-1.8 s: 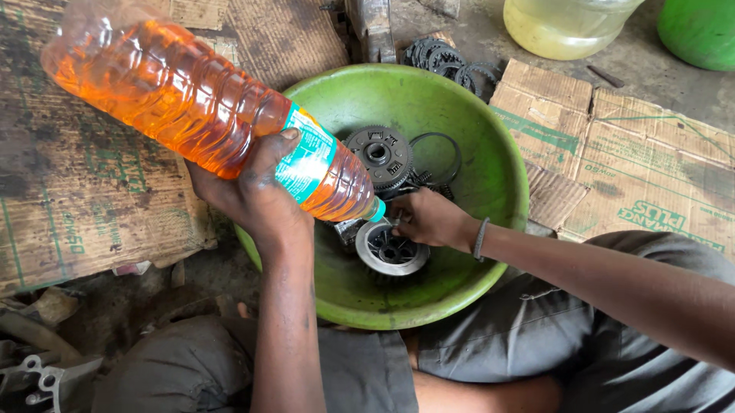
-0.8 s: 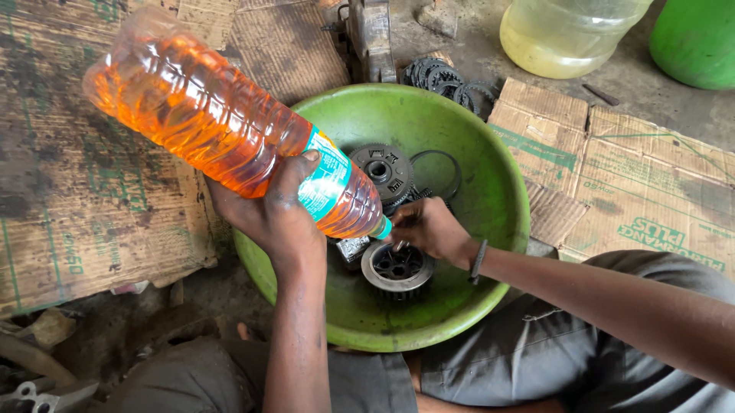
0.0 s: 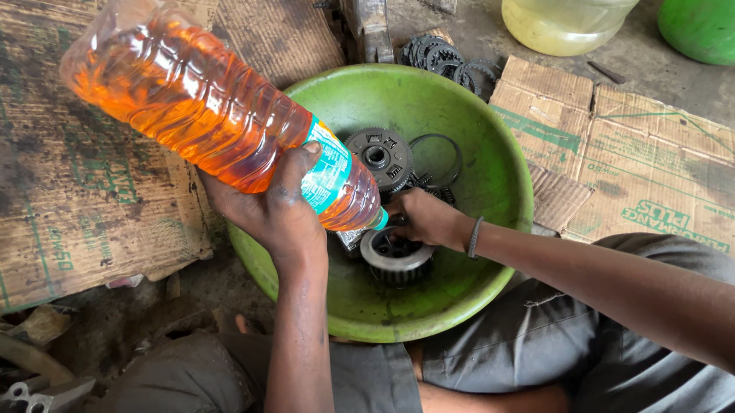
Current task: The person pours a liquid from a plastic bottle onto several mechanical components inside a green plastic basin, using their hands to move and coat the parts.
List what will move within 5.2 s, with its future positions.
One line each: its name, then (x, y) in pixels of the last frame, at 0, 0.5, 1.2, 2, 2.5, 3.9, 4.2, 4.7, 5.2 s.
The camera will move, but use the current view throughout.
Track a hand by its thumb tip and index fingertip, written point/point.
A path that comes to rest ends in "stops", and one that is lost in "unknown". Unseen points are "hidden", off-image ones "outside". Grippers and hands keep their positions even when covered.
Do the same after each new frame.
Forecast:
plastic bottle of orange liquid: (224, 117) (238, 123) (246, 123) (246, 122) (251, 123) (254, 127) (254, 126) (254, 124) (253, 119)
silver round clutch hub: (397, 247) (399, 252) (405, 250) (400, 255) (402, 254) (422, 250) (415, 252) (404, 258) (405, 256)
left hand: (305, 149)/(235, 118) (317, 152)/(258, 119) (325, 154)/(258, 119) (317, 155)/(256, 120) (326, 156)/(266, 120) (327, 160)/(269, 128) (324, 158)/(271, 128) (328, 158)/(270, 125) (331, 153)/(273, 126)
right hand: (399, 237)/(384, 219) (405, 236)/(388, 225) (407, 234)/(381, 226) (391, 247)/(378, 237) (403, 246)/(374, 225) (411, 248)/(382, 246) (399, 254)/(401, 227) (406, 240)/(400, 231) (392, 242)/(384, 225)

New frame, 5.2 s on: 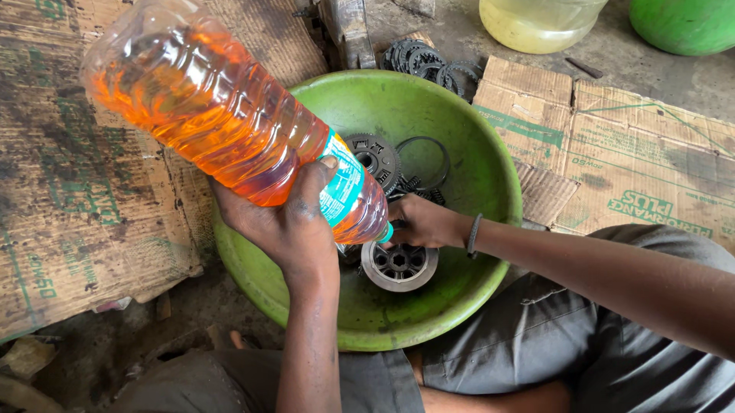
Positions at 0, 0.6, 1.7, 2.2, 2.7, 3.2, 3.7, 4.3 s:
plastic bottle of orange liquid: (235, 128) (241, 126) (245, 128) (250, 128) (256, 127) (263, 125) (255, 124) (269, 132)
silver round clutch hub: (400, 259) (400, 259) (393, 256) (392, 258) (386, 257) (390, 252) (389, 242) (389, 244)
left hand: (320, 161)/(257, 135) (325, 161)/(263, 134) (330, 162)/(262, 129) (329, 163)/(269, 135) (331, 158)/(271, 130) (339, 157)/(275, 128) (335, 154)/(271, 126) (334, 158)/(268, 131)
right hand: (386, 246)/(377, 229) (379, 253)/(370, 230) (386, 241)/(361, 217) (391, 243)/(385, 227) (403, 254)/(369, 230) (403, 251)/(405, 237) (414, 232)/(394, 210) (418, 258)/(392, 241)

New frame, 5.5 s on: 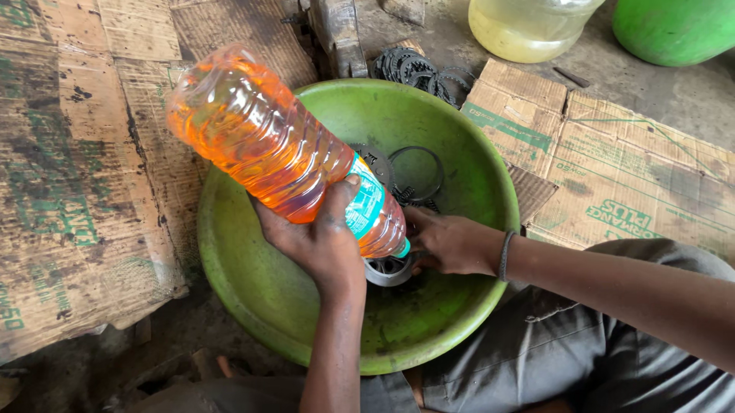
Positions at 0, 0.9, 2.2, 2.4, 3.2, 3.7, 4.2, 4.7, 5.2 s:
plastic bottle of orange liquid: (285, 158) (279, 158) (295, 136) (295, 137) (271, 142) (271, 146) (264, 152) (258, 157) (272, 150)
left hand: (350, 180)/(285, 153) (339, 179)/(270, 150) (352, 169)/(288, 138) (352, 168)/(288, 138) (334, 165)/(261, 139) (332, 167)/(273, 141) (322, 167)/(255, 141) (316, 168)/(247, 146) (329, 171)/(266, 144)
right hand: (416, 271)/(400, 248) (414, 278)/(394, 269) (393, 288)/(372, 243) (391, 288)/(369, 241) (391, 289)/(370, 255) (400, 248)/(391, 233) (391, 255)/(387, 205) (383, 248)/(390, 208) (389, 247)/(393, 219)

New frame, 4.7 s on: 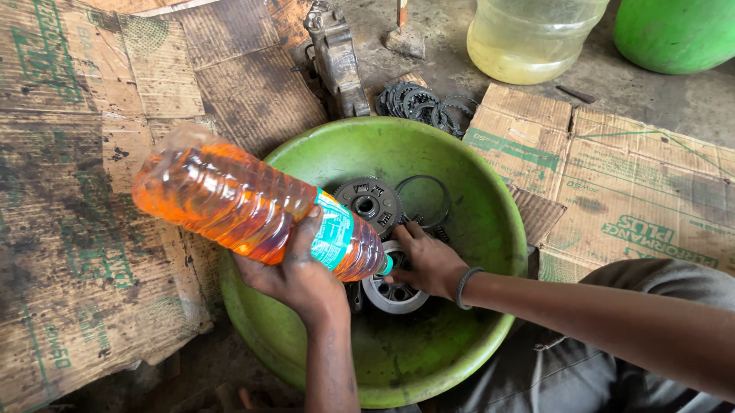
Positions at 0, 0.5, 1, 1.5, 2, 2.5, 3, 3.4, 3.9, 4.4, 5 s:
plastic bottle of orange liquid: (260, 209) (273, 200) (293, 197) (301, 198) (262, 202) (248, 199) (264, 196) (277, 183) (275, 185) (277, 191) (271, 203)
left hand: (314, 214)/(250, 198) (327, 215)/(268, 195) (352, 220)/(292, 193) (355, 221)/(298, 191) (328, 221)/(274, 199) (322, 218)/(255, 197) (340, 216)/(278, 191) (350, 208)/(291, 185) (346, 203)/(281, 177) (336, 205)/(276, 177) (326, 211)/(275, 191)
right hand: (392, 276)/(396, 236) (397, 275)/(400, 246) (380, 285)/(398, 241) (391, 262)/(387, 251) (395, 270)/(385, 238) (391, 309)/(371, 284) (396, 312)/(389, 257) (402, 303)/(397, 261) (429, 295)/(407, 266) (426, 294)/(396, 258) (435, 292)/(398, 282)

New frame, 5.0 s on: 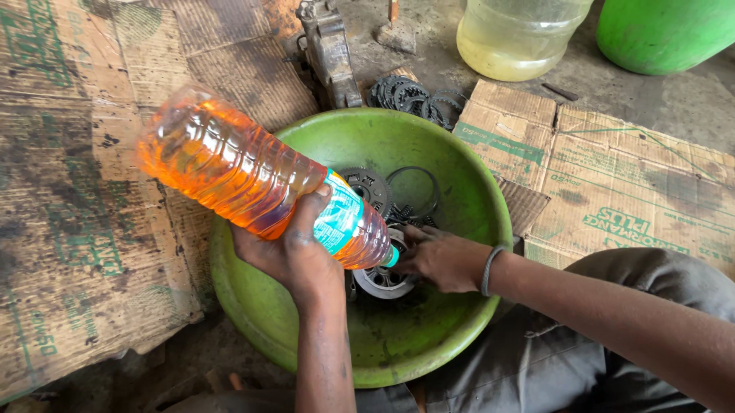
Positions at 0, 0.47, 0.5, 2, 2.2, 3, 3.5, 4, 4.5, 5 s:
plastic bottle of orange liquid: (264, 181) (272, 186) (273, 186) (268, 174) (269, 172) (275, 163) (247, 175) (264, 182) (298, 174) (303, 170)
left hand: (320, 190)/(269, 170) (321, 195)/(283, 174) (320, 195)/(282, 174) (322, 188)/(276, 167) (325, 184)/(274, 163) (337, 183)/(291, 161) (304, 192)/(266, 165) (313, 200)/(286, 173) (345, 192)/(311, 163) (348, 192)/(320, 164)
right hand: (426, 278)/(389, 268) (419, 290)/(391, 281) (418, 292)/(389, 282) (391, 307)/(367, 266) (395, 307)/(369, 268) (383, 313)/(374, 259) (386, 295)/(365, 232) (424, 288)/(364, 243) (415, 275)/(378, 245) (422, 266)/(390, 243)

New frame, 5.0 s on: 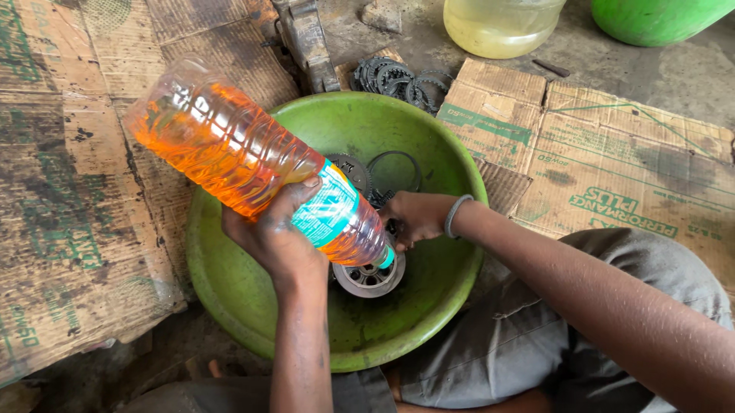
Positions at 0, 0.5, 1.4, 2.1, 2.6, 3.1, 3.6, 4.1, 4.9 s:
plastic bottle of orange liquid: (260, 164) (266, 168) (269, 147) (262, 156) (239, 160) (195, 162) (186, 174) (194, 187) (202, 179)
silver round clutch hub: (369, 264) (368, 266) (363, 253) (368, 263) (368, 274) (361, 276) (359, 273) (354, 286) (365, 280)
left hand: (306, 184)/(277, 156) (308, 185)/(279, 157) (323, 170)/(285, 140) (321, 176)/(277, 150) (303, 180)/(262, 155) (267, 180)/(209, 152) (250, 192)/(196, 163) (256, 203)/(213, 172) (258, 201)/(225, 167)
right hand: (402, 255)/(372, 232) (394, 270)/(360, 239) (392, 256)/(382, 232) (394, 242)/(389, 233) (385, 240)/(377, 233) (373, 254)/(364, 242) (392, 300)/(332, 244) (354, 300)/(321, 253) (377, 276)/(327, 249)

